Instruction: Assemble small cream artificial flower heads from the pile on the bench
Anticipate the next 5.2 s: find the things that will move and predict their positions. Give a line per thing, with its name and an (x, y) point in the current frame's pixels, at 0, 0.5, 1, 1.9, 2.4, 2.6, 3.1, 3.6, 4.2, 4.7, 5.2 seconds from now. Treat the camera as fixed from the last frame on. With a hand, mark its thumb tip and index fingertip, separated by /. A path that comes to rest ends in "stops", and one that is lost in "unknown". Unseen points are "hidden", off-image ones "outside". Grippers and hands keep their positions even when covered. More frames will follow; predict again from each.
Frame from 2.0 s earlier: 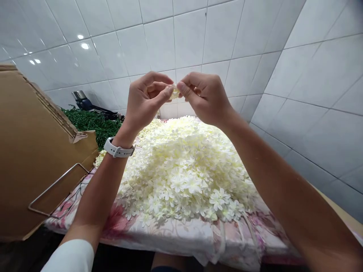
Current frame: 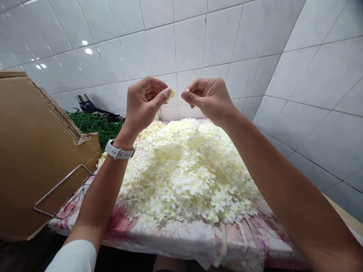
small stack of cream fabric petals: (171, 94) (173, 96) (173, 97) (179, 99) (175, 95) (175, 93) (177, 96) (176, 97) (175, 98) (174, 104) (174, 103)
left hand: (177, 91)/(168, 92) (178, 93)/(168, 94) (180, 93)/(172, 95) (184, 94)/(179, 99) (179, 88)/(172, 97) (179, 86)/(172, 97) (182, 90)/(173, 99) (183, 93)/(173, 100) (182, 95)/(171, 100) (183, 103)/(172, 110) (180, 99)/(177, 95)
right hand: (178, 98)/(186, 99) (178, 95)/(206, 106) (170, 99)/(180, 99) (183, 76)/(186, 103) (179, 86)/(182, 100) (176, 89)/(182, 101) (177, 86)/(182, 100) (168, 96)/(183, 100) (174, 95)/(187, 106) (172, 105)/(178, 110) (174, 109)/(174, 107)

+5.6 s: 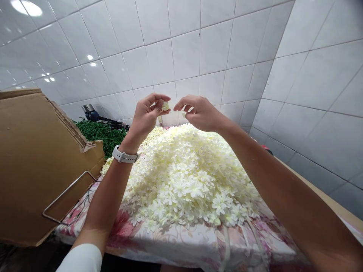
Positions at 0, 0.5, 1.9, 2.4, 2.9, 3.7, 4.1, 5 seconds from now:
small stack of cream fabric petals: (165, 106) (173, 108) (170, 104) (170, 105) (170, 106) (172, 107) (176, 109) (170, 106)
cream fabric flower layer: hidden hidden (182, 97) (182, 97) (187, 108) hidden hidden hidden
left hand: (167, 99)/(170, 101) (177, 103)/(175, 102) (173, 101)/(169, 101) (174, 101)/(169, 101) (174, 101)/(170, 101) (176, 105)/(172, 103) (181, 109)/(174, 105) (174, 104)/(169, 103)
right hand: (190, 116)/(173, 114) (168, 111)/(173, 111) (178, 88)/(187, 99) (178, 98)/(179, 92) (179, 97)/(187, 100) (177, 101)/(183, 124) (173, 106)/(176, 104) (175, 109)/(183, 99)

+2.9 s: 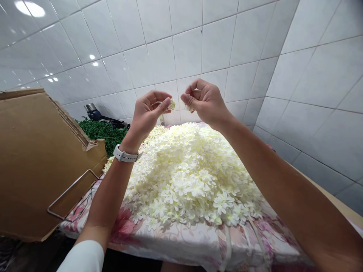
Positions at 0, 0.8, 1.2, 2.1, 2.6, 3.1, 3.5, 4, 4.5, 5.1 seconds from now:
left hand: (175, 100)/(171, 100) (177, 103)/(173, 102) (182, 107)/(175, 103) (175, 103)/(170, 102) (177, 104)/(171, 102) stops
right hand: (179, 95)/(188, 98) (178, 99)/(184, 123) (174, 104)/(177, 103) (176, 108)/(185, 98) (176, 112)/(183, 102) (178, 100)/(180, 115) (172, 110)/(175, 109) (175, 96)/(186, 105) (182, 94)/(187, 106) (170, 110)/(178, 108)

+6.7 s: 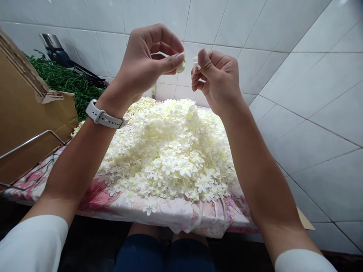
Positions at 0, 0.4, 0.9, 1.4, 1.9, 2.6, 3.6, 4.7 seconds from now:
small stack of cream fabric petals: (181, 66) (179, 65) (187, 65) (187, 59) (179, 48) (179, 47) (182, 64) (187, 67)
cream fabric flower layer: hidden hidden hidden hidden (198, 57) (198, 66) hidden hidden
left hand: (188, 60)/(184, 54) (190, 56)/(186, 53) (198, 64)/(192, 62) (194, 53)/(189, 56) (186, 41)/(181, 43) (190, 38)/(180, 44) (187, 58)/(185, 64) (194, 59)/(190, 65)
right hand: (197, 48)/(197, 74) (186, 58)/(188, 80) (182, 58)/(193, 72) (193, 48)/(203, 68) (194, 56)/(201, 52) (199, 48)/(203, 56) (189, 56)/(193, 66) (187, 59)/(186, 57)

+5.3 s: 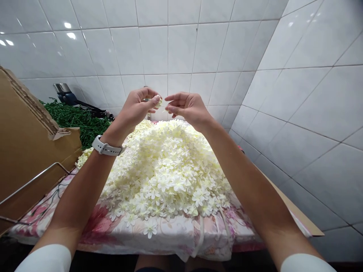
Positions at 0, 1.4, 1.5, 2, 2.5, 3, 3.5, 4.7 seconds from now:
small stack of cream fabric petals: (158, 102) (165, 83) (166, 84) (168, 93) (167, 93) (165, 95) (169, 94) (167, 97)
cream fabric flower layer: hidden (182, 80) (179, 82) (174, 87) (176, 91) hidden hidden hidden
left hand: (164, 97)/(161, 100) (170, 80)/(158, 82) (169, 80)/(158, 83) (170, 88)/(168, 87) (169, 88)/(166, 86) (171, 90)/(166, 88) (175, 93)/(169, 90) (176, 96)/(167, 96)
right hand: (165, 108)/(165, 101) (184, 71)/(184, 85) (182, 74)/(183, 84) (175, 82)/(175, 84) (168, 90)/(172, 91) (171, 95)/(166, 94) (167, 91)/(170, 97) (165, 102)/(177, 101)

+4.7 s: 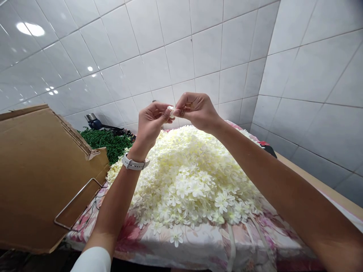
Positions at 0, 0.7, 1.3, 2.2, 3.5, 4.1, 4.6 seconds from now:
small stack of cream fabric petals: (171, 112) (164, 106) (166, 107) (167, 110) (169, 111) (173, 109) (170, 112)
left hand: (178, 110)/(172, 110) (168, 101)/(161, 104) (170, 103)/(164, 105) (171, 103)/(166, 105) (173, 106)/(168, 107) (177, 107)/(174, 108) (172, 112)/(172, 108)
right hand: (169, 117)/(180, 113) (175, 112)/(179, 98) (170, 107)/(172, 112) (170, 107)/(178, 109) (172, 101)/(172, 108) (168, 113)/(178, 111) (169, 111)/(176, 115)

